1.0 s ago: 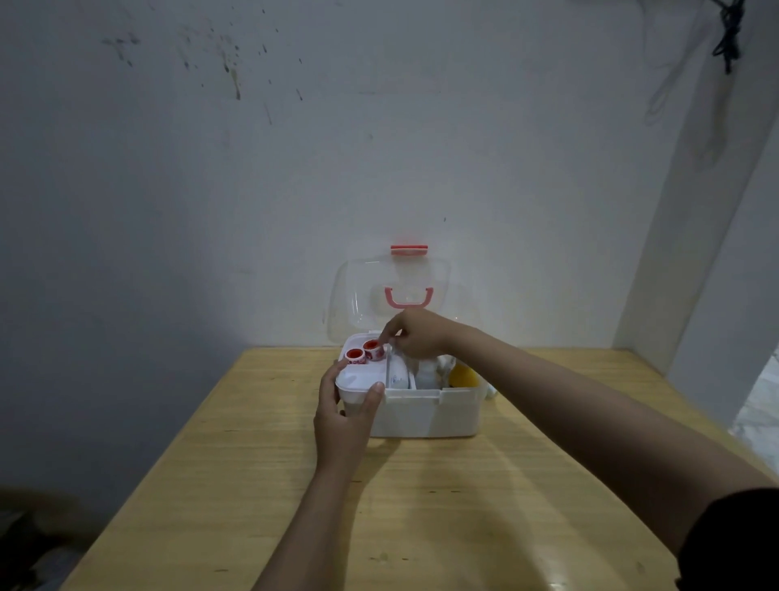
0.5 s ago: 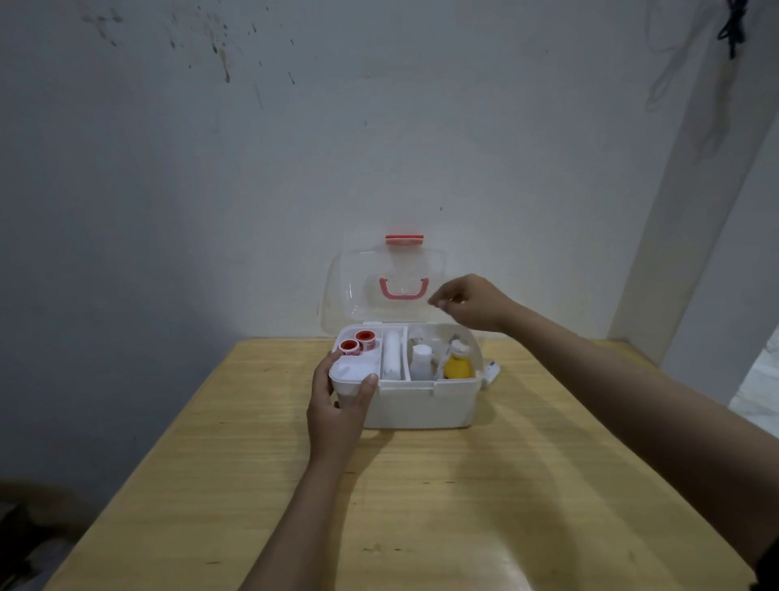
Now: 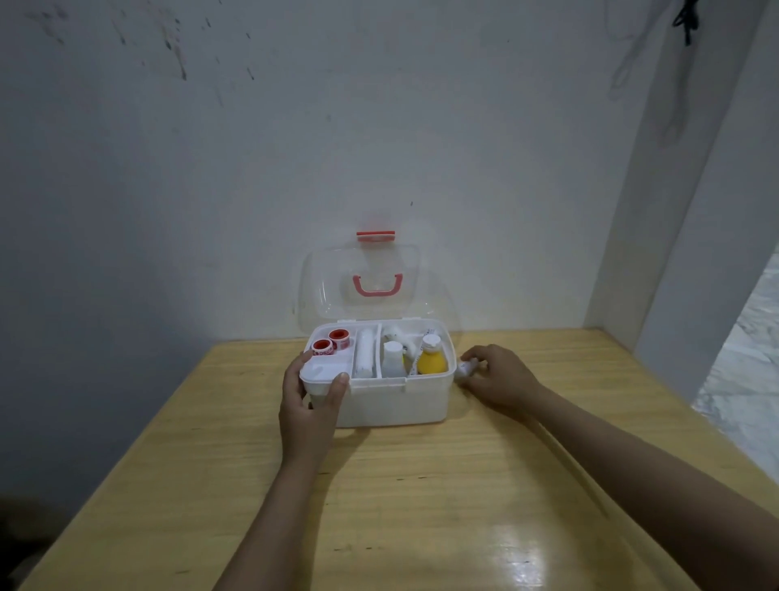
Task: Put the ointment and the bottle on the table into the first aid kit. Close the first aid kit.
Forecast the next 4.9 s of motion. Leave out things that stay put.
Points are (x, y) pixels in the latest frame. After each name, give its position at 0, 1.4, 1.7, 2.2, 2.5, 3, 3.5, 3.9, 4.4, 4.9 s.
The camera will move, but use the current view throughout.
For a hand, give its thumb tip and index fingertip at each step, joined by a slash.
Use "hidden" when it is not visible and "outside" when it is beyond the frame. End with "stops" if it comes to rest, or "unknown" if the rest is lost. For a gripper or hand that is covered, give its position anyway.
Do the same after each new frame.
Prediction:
white first aid kit with clear lid and red latch: (380, 375) (380, 375) (380, 375) (379, 373) (378, 375) (379, 374) (379, 375) (378, 375) (387, 344) (389, 333)
small white ointment tube: (466, 368) (333, 365) (333, 365) (333, 365) (333, 365) hidden hidden hidden hidden hidden
left hand: (341, 376)/(312, 350) (341, 377)/(308, 348) (342, 378)/(309, 348) (344, 377)/(301, 345) (347, 374)/(277, 331) (329, 361)/(320, 342) (330, 363)/(321, 344) (329, 363)/(320, 344) (349, 332)/(341, 317) (350, 311)/(329, 295)
right hand: (457, 380)/(460, 365) (387, 290)/(392, 283) (423, 272)/(453, 246) (403, 302)/(445, 239) (415, 356)/(445, 298) (416, 337)/(432, 332) (384, 377)/(417, 329) (386, 379)/(413, 334) (396, 347)/(419, 307) (394, 336)/(444, 281)

